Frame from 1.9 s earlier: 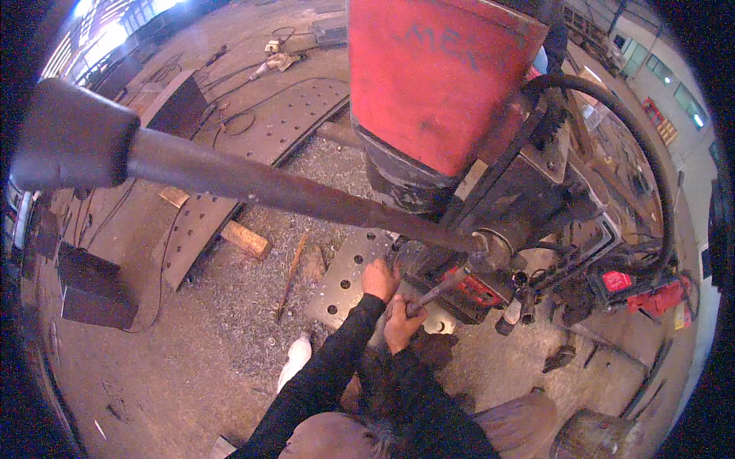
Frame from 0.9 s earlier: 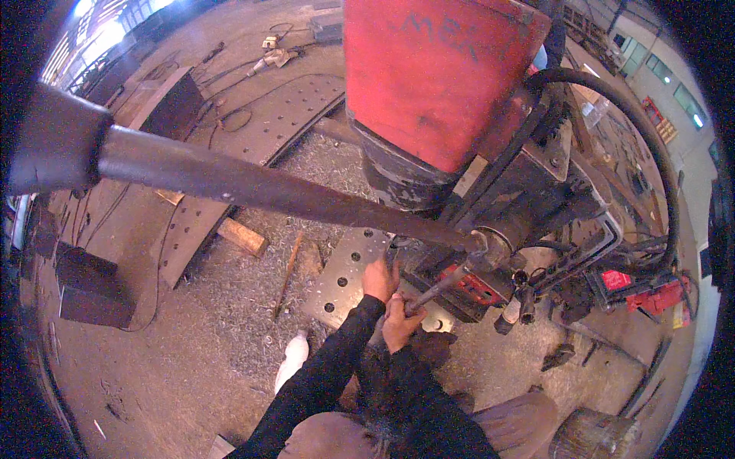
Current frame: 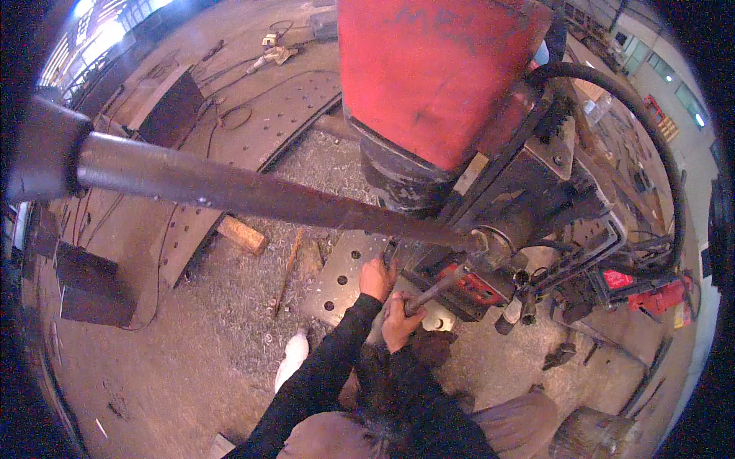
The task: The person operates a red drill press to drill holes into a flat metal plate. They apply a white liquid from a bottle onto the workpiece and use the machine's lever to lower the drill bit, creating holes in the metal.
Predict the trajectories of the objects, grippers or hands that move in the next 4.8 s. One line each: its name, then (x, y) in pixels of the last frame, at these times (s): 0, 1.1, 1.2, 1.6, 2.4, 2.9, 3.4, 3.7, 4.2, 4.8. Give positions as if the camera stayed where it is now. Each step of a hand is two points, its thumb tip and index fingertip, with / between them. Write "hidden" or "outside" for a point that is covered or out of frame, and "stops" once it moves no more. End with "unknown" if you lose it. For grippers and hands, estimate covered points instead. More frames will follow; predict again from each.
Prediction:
drill's spoked metal feed handle: (477, 242) (477, 242) (480, 240) (479, 239) (470, 244) (475, 219) (466, 209) (468, 209) (464, 206) (465, 233)
small metal key tool: (389, 251) (390, 253) (392, 252) (390, 251) (347, 299) hidden hidden hidden hidden hidden
left hand: (395, 261)/(383, 259) (396, 264)/(384, 267) (397, 264)/(385, 267) (397, 262)/(385, 265) (357, 297)/(347, 292) (279, 340)/(272, 335) (438, 284)/(423, 281) (460, 280)/(442, 278) (187, 176)/(222, 170) (180, 176)/(192, 204)
right hand: (397, 295)/(403, 299) (395, 293)/(402, 297) (399, 294)/(404, 298) (397, 293)/(404, 297) (394, 296)/(406, 297) (424, 306)/(434, 308) (448, 326)/(454, 322) (456, 330)/(463, 327) (473, 334)/(475, 341) (469, 338)/(472, 345)

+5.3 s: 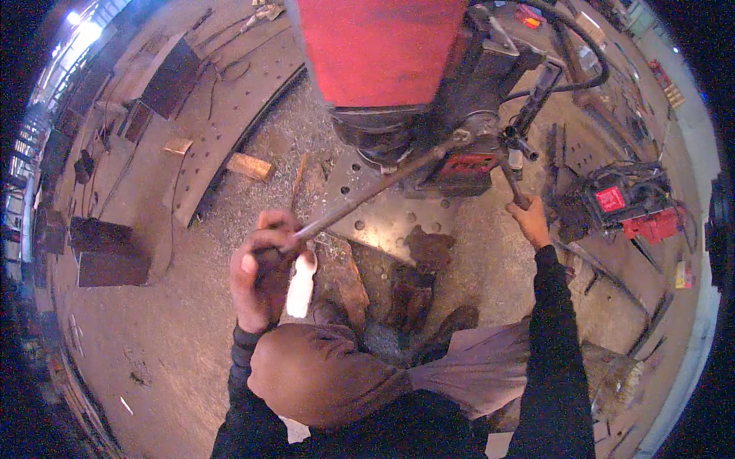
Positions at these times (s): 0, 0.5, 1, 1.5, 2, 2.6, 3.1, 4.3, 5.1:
drill's spoked metal feed handle: (471, 134) (450, 125) (453, 127) (472, 132) (465, 125) (465, 128) (468, 125) (461, 123) (471, 130)
left hand: (241, 245)/(286, 239) (257, 147)/(223, 158) (301, 218)/(260, 230) (331, 199)/(293, 213) (339, 210)/(309, 217) (344, 211)/(317, 220) (349, 210)/(317, 185) (361, 218)/(341, 227) (453, 168)/(452, 181)
right hand: (509, 204)/(520, 201) (480, 238)/(488, 248) (523, 206)/(529, 209) (551, 211)/(562, 210) (555, 201)/(568, 192) (560, 199)/(571, 192) (567, 197)/(580, 192) (583, 190)/(595, 174) (612, 190)/(619, 175)

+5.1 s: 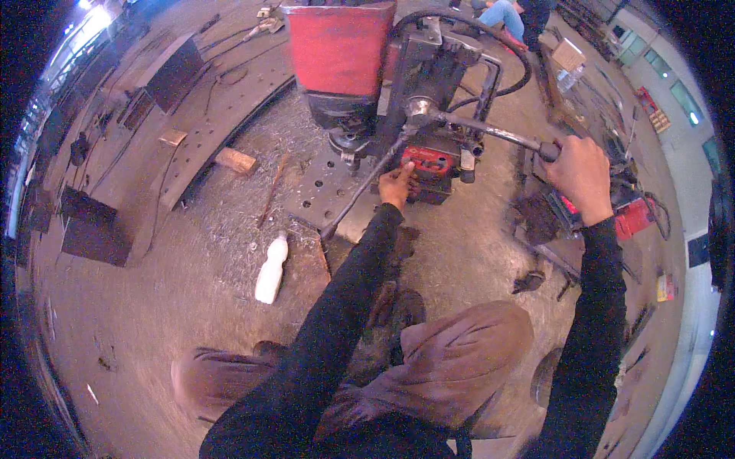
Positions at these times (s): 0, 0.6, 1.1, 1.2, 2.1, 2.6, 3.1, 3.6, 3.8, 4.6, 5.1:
left hand: (412, 161)/(412, 175) (313, 220)/(334, 222) (181, 109)/(211, 129) (199, 119)/(218, 145) (312, 207)/(311, 220) outside (288, 194)/(293, 208) (340, 213)/(339, 224) (355, 216)/(356, 230) (204, 38)/(197, 59) (301, 198)/(301, 211)
right hand: (553, 159)/(560, 146) (549, 154)/(561, 139) (445, 199)/(452, 205) (451, 199)/(458, 204) (537, 153)/(544, 140) (367, 198)/(373, 205) (535, 184)/(544, 166) (565, 144)/(565, 130) (571, 154)/(574, 145) (404, 201)/(409, 195) (556, 150)/(556, 156)

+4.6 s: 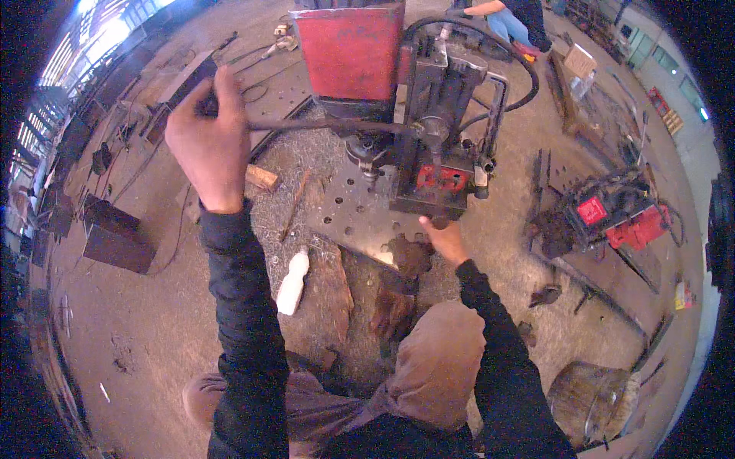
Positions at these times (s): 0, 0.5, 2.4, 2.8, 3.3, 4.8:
white plastic bottle: (293, 282) (293, 282) (288, 281) (305, 258) (351, 254) (351, 241)
left hand: (228, 67)/(223, 85) (325, 214)/(324, 226) (302, 289)/(279, 280) (301, 251)/(314, 257) (346, 239)/(360, 248) (372, 243)/(354, 230)
right hand: (424, 217)/(429, 212) (569, 164)/(569, 170) (604, 99)/(606, 139) (596, 91)/(600, 136) (597, 88)/(598, 136) (603, 91)/(607, 138)

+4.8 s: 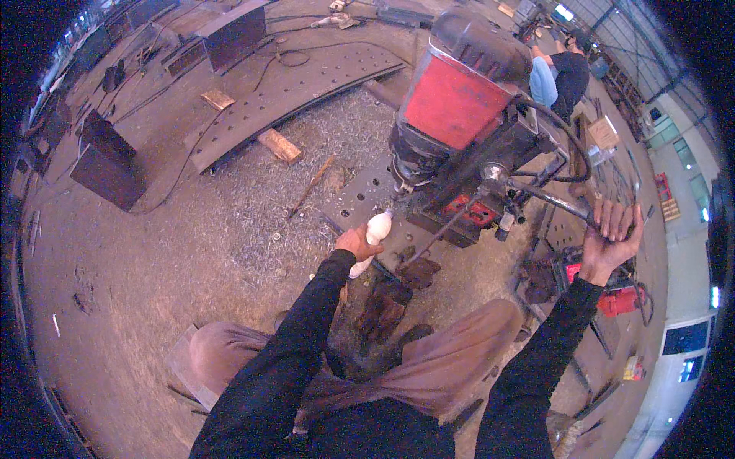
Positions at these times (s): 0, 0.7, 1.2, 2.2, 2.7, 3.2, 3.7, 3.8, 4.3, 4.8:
left hand: (381, 247)/(366, 229) (379, 246)/(363, 229) (373, 248)/(349, 244) (384, 252)/(359, 245) stops

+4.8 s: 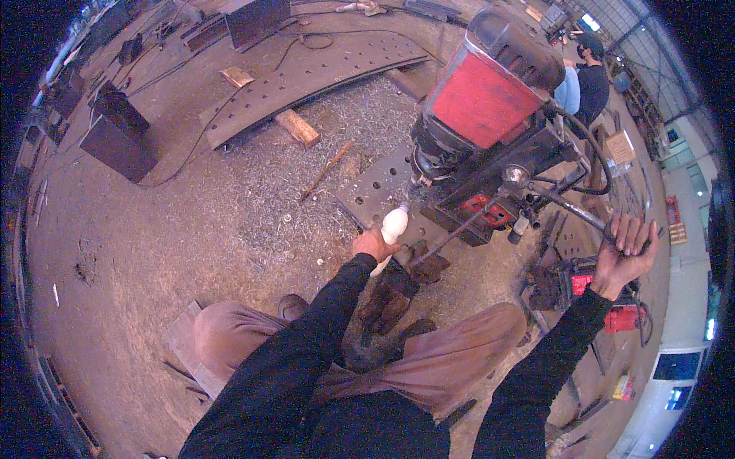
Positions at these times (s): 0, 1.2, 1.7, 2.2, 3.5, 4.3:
white plastic bottle: (389, 239) (390, 238) (390, 239) (391, 239) (366, 229) (379, 234)
drill's spoked metal feed handle: (513, 179) (515, 181) (514, 179) (516, 181) (509, 173) (528, 179)
left hand: (398, 248)/(376, 235) (400, 246)/(377, 238) (400, 245)/(376, 234) (401, 246)/(379, 236) (375, 237)/(355, 217) (390, 237)/(367, 225)
right hand: (652, 221)/(640, 253) (653, 220)/(640, 252) (655, 217)/(642, 251) (656, 220)/(643, 252) (623, 262)/(604, 284) (650, 229)/(633, 260)

